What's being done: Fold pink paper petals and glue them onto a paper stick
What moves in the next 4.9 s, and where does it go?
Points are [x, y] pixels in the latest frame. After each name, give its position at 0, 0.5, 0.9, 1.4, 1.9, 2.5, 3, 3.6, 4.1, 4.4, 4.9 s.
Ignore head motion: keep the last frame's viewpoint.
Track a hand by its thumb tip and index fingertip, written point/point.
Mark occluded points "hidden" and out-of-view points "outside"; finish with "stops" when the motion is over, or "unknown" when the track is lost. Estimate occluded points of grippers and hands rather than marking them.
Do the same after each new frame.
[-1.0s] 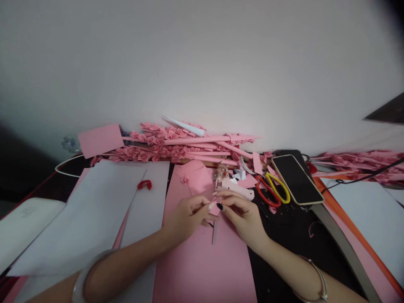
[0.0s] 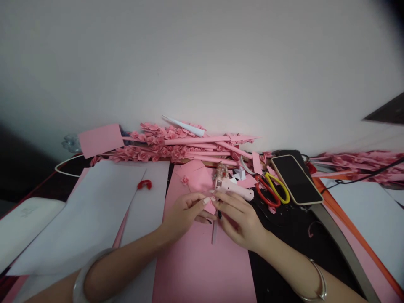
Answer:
small folded pink paper piece: [210, 205] [211, 204] [215, 208] [213, 212] [212, 211] [213, 217] [214, 220] [218, 221] [218, 218] [217, 219] [211, 201]
left hand: [212, 199]/[212, 206] [215, 206]/[215, 205] [215, 214]/[215, 206] [217, 219]/[213, 216] [216, 217]/[213, 222] [215, 224]/[210, 230] [218, 225]/[214, 229] [221, 221]/[214, 228] [221, 219]/[216, 225] [222, 220]/[216, 226] [214, 203]/[213, 208]
right hand: [224, 215]/[210, 202] [226, 209]/[215, 199] [218, 210]/[222, 214] [218, 212]/[224, 229] [220, 214]/[208, 206] [213, 218]/[216, 218] [214, 215]/[217, 223] [230, 213]/[212, 217] [221, 209]/[224, 216] [219, 212]/[225, 226] [230, 200]/[220, 204]

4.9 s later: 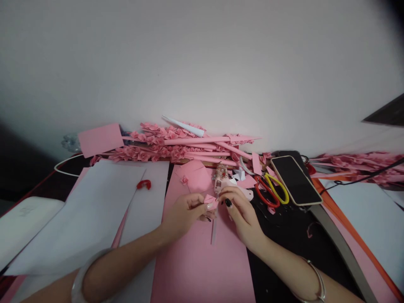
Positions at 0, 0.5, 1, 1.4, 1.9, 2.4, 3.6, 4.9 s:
small folded pink paper piece: [211, 202] [214, 209] [214, 212] [215, 212] [212, 208] [216, 209] [217, 219] [212, 209]
left hand: [214, 204]/[212, 208] [218, 213]/[216, 219] [219, 217]/[217, 224] [220, 214]/[218, 220] [217, 211]/[216, 217] [217, 211]/[218, 220] [213, 234]/[215, 235] [215, 203]/[219, 212]
right hand: [229, 201]/[219, 204] [217, 209]/[217, 209] [215, 210]/[219, 218] [233, 207]/[214, 209] [230, 215]/[213, 210] [230, 205]/[221, 204] [214, 223]/[220, 231] [223, 209]/[211, 202]

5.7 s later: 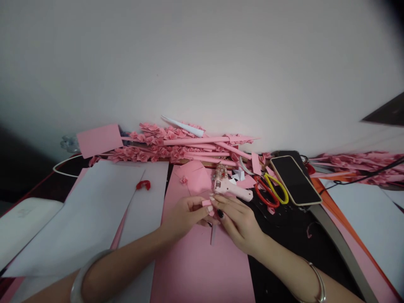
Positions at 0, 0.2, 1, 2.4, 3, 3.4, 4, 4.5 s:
small folded pink paper piece: [209, 207] [212, 213] [216, 220] [215, 222] [213, 210] [213, 212] [209, 206] [213, 210]
left hand: [215, 207]/[214, 212] [216, 214]/[216, 221] [220, 223]/[216, 233] [220, 219]/[217, 229] [217, 211]/[216, 220] [216, 213]/[219, 223] [216, 206]/[213, 215] [215, 209]/[216, 218]
right hand: [223, 215]/[210, 204] [221, 209]/[218, 207] [219, 211]/[216, 213] [216, 212]/[223, 222] [217, 205]/[214, 207] [215, 207]/[218, 213] [224, 209]/[209, 203] [222, 207]/[216, 208]

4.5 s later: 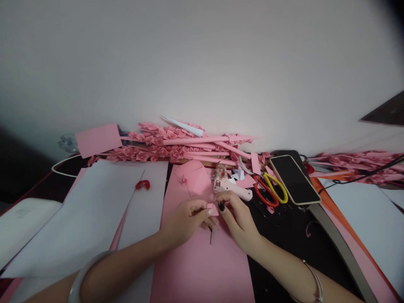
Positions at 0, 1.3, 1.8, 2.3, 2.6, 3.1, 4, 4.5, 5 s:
left hand: [215, 209]/[215, 218] [211, 208]/[212, 209] [210, 211]/[212, 210] [211, 210]/[212, 212] [211, 209]/[208, 206] [207, 211]/[214, 210] [206, 214]/[206, 219] [206, 216]/[201, 222] [210, 223]/[207, 225]
right hand: [221, 206]/[216, 208] [220, 206]/[216, 210] [219, 208]/[216, 212] [219, 209]/[216, 215] [219, 210]/[214, 215] [219, 212]/[221, 222] [216, 215]/[217, 220] [216, 212]/[223, 220] [219, 216]/[221, 227]

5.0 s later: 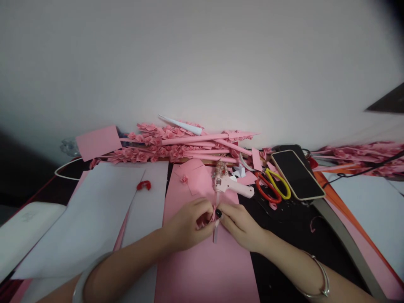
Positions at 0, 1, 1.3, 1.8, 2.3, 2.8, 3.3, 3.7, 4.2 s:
left hand: [212, 221]/[208, 223] [216, 225]/[212, 225] [217, 225]/[213, 225] [216, 225]/[213, 225] [210, 220]/[210, 225] [206, 219]/[208, 225] [208, 215]/[211, 221] [210, 210]/[211, 220] [212, 209]/[211, 219]
right hand: [220, 214]/[222, 225] [222, 220]/[218, 228] [224, 221]/[220, 228] [223, 221]/[221, 227] [223, 223]/[222, 227] [222, 221]/[224, 224] [220, 216]/[222, 221] [218, 212]/[217, 220] [219, 208]/[221, 219]

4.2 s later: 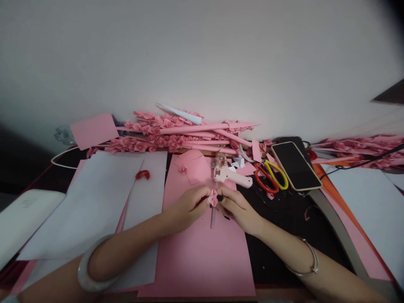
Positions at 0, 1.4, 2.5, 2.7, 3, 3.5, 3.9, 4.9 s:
left hand: [211, 198]/[210, 207] [211, 203]/[209, 212] [218, 200]/[212, 212] [218, 199]/[211, 211] [214, 198]/[206, 208] [212, 198]/[208, 207] [215, 201]/[208, 210] [215, 197]/[212, 216]
right hand: [218, 197]/[220, 207] [213, 202]/[220, 210] [217, 196]/[223, 214] [219, 195]/[223, 212] [219, 198]/[215, 193] [217, 198]/[212, 194] [217, 198]/[219, 207] [220, 201]/[225, 214]

